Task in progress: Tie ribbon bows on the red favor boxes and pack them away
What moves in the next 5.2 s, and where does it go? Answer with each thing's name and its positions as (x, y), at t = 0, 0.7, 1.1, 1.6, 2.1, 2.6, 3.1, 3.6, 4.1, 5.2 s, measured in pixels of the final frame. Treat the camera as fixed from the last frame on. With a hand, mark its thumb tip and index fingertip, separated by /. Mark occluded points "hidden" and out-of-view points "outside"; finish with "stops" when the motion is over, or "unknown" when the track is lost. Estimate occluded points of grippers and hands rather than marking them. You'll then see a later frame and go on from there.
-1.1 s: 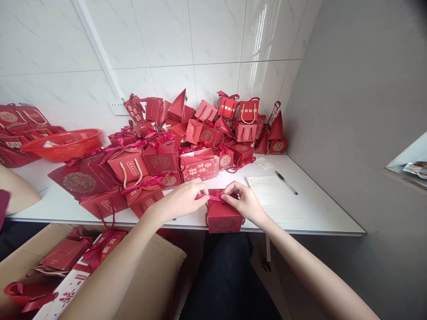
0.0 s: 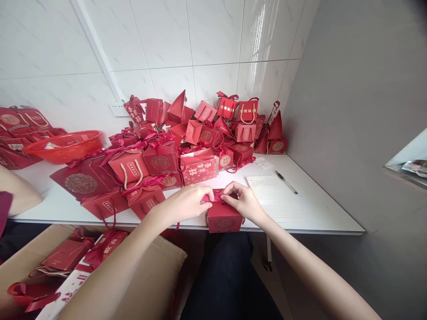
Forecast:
left hand: (210, 203)/(213, 203) (227, 190)/(226, 198) (224, 187)/(221, 189) (222, 188)/(218, 192) (220, 195)/(212, 198) (217, 195)/(219, 200) (225, 190)/(224, 190) (217, 194)/(218, 197) (221, 200)/(221, 202) (221, 192)/(225, 201)

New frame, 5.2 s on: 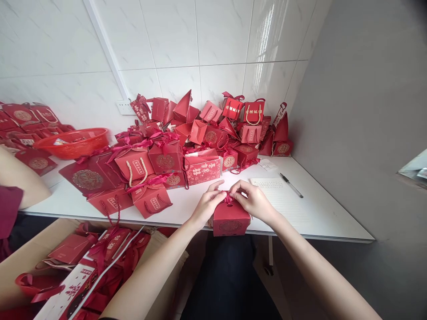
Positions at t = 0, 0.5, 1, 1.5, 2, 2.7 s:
left hand: (226, 192)/(230, 202) (227, 192)/(228, 204) (226, 190)/(226, 203) (222, 190)/(215, 207) (216, 195)/(218, 203) (220, 208)/(218, 215)
right hand: (232, 193)/(233, 196) (237, 196)/(231, 201) (233, 197)/(232, 202) (236, 197)/(235, 202) (248, 199)/(244, 202) (241, 188)/(243, 203)

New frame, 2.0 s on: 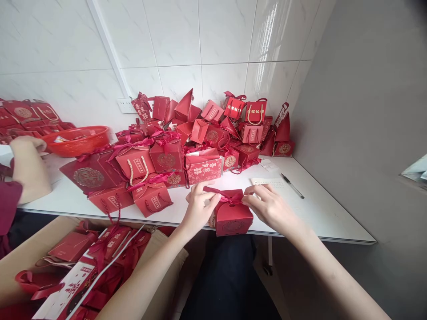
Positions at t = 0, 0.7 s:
left hand: (218, 194)/(219, 203) (222, 208)/(219, 214)
right hand: (250, 199)/(245, 202) (242, 188)/(244, 203)

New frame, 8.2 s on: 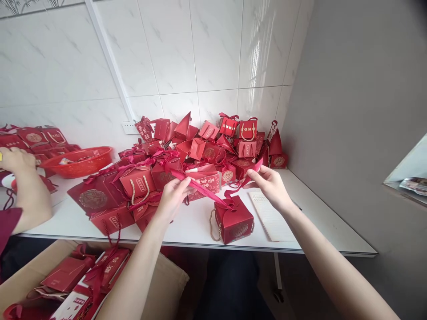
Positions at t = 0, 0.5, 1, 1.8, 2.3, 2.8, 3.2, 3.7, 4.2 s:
red favor box with satin ribbon: (234, 220) (231, 221) (232, 222) (229, 220) (231, 222) (227, 220) (223, 221) stops
left hand: (191, 178)/(192, 182) (222, 161)/(225, 162) (170, 163)/(187, 179) (220, 208)/(210, 217) (217, 215)/(210, 224) unknown
right hand: (247, 169)/(247, 175) (219, 151)/(227, 157) (292, 143)/(282, 161) (240, 205)/(247, 215) (246, 212)/(251, 220) (246, 214)/(250, 224) (245, 213)/(250, 222) (239, 214)/(247, 223) (239, 218)/(246, 227)

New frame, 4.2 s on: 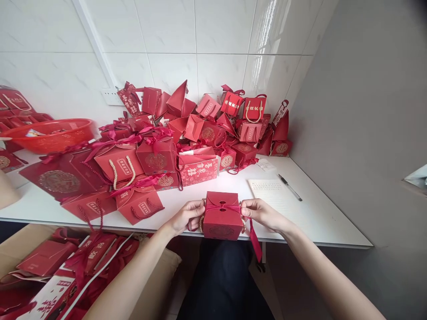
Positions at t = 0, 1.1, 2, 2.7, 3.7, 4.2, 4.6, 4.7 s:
red favor box with satin ribbon: (223, 215) (223, 225) (223, 225) (223, 224) stops
left hand: (207, 207)/(198, 215) (206, 203)/(208, 204) (222, 188)/(220, 190) (210, 198)/(211, 200) (218, 198)/(215, 200) stops
right hand: (239, 210)/(246, 219) (220, 199)/(212, 198) (220, 202)/(226, 197) (220, 200)/(224, 198) (224, 198)/(225, 199) (226, 197)/(223, 200) (231, 201)/(228, 203) (228, 206)/(227, 206)

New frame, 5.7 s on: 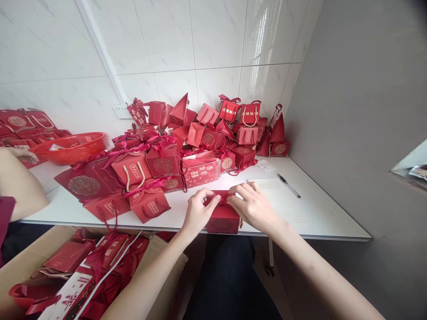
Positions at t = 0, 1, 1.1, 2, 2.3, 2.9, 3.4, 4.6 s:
left hand: (218, 196)/(216, 200) (213, 203)/(213, 204) (214, 203)/(213, 205) (212, 201)/(206, 206) (212, 202)/(206, 207) (213, 204)/(210, 206) (211, 206)/(221, 201) (224, 202)/(228, 204)
right hand: (231, 198)/(230, 203) (229, 204)/(233, 207) (226, 202)/(235, 208) (234, 199)/(239, 206) (237, 201)/(241, 206) (238, 181)/(244, 190) (215, 188)/(221, 190) (213, 184)/(224, 186)

